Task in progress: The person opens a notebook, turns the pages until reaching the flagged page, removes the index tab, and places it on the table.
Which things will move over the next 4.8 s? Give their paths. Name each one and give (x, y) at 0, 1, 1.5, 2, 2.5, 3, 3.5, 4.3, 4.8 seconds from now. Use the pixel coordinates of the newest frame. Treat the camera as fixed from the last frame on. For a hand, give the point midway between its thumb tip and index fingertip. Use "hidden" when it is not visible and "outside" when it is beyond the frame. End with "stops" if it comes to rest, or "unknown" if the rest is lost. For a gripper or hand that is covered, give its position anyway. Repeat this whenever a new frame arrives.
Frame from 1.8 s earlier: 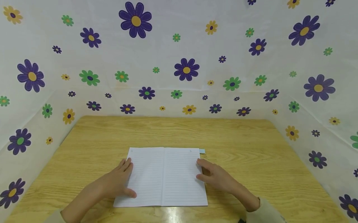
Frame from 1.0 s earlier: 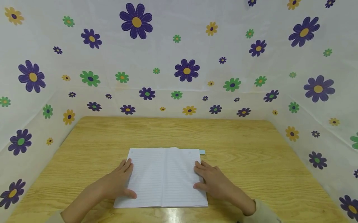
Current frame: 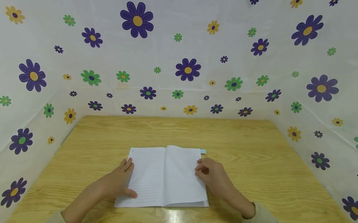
right hand: (196, 170) (197, 161) (193, 157) (186, 157) (180, 160) (176, 164) (168, 167) (159, 176) (158, 181)

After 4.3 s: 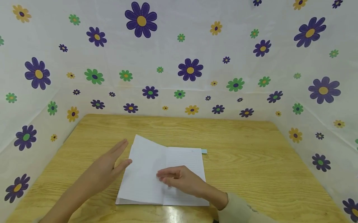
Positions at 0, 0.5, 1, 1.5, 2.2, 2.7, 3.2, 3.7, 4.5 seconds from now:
left hand: (133, 150) (147, 169) (146, 174) unknown
right hand: (161, 175) (160, 180) (163, 177) (183, 171) (198, 172) (197, 172) (196, 175) (197, 176) (202, 157)

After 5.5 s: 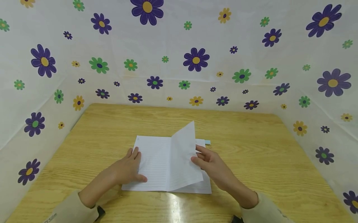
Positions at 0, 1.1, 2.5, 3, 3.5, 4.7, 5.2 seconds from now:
right hand: (194, 150) (182, 145) (166, 164) (165, 164) (169, 170) (201, 164) (202, 165)

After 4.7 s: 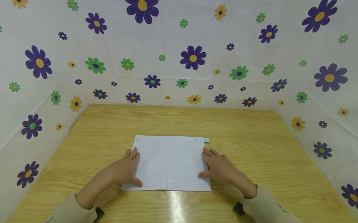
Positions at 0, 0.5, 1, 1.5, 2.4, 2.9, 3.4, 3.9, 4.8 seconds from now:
right hand: (200, 162) (201, 163) (201, 163) (201, 159) (202, 150) (201, 147) (200, 145) (199, 142) (186, 148)

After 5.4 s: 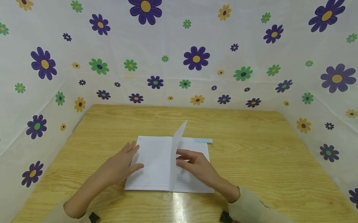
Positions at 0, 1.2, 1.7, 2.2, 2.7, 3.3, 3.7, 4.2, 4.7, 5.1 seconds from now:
left hand: (143, 153) (143, 147) (158, 163) (155, 167) (152, 168) unknown
right hand: (177, 155) (166, 164) (167, 166) (168, 166) (179, 167) (199, 163) (208, 157) (213, 144) (209, 140) (208, 141)

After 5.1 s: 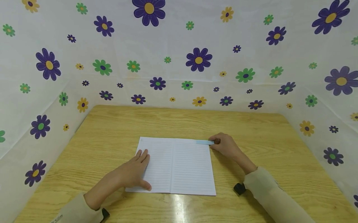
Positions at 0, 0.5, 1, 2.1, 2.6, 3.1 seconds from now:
light blue index tab: (205, 142) (205, 142) (205, 141) (224, 132) (231, 132) hidden
right hand: (210, 142) (210, 141) (210, 140) (228, 133) (235, 132) unknown

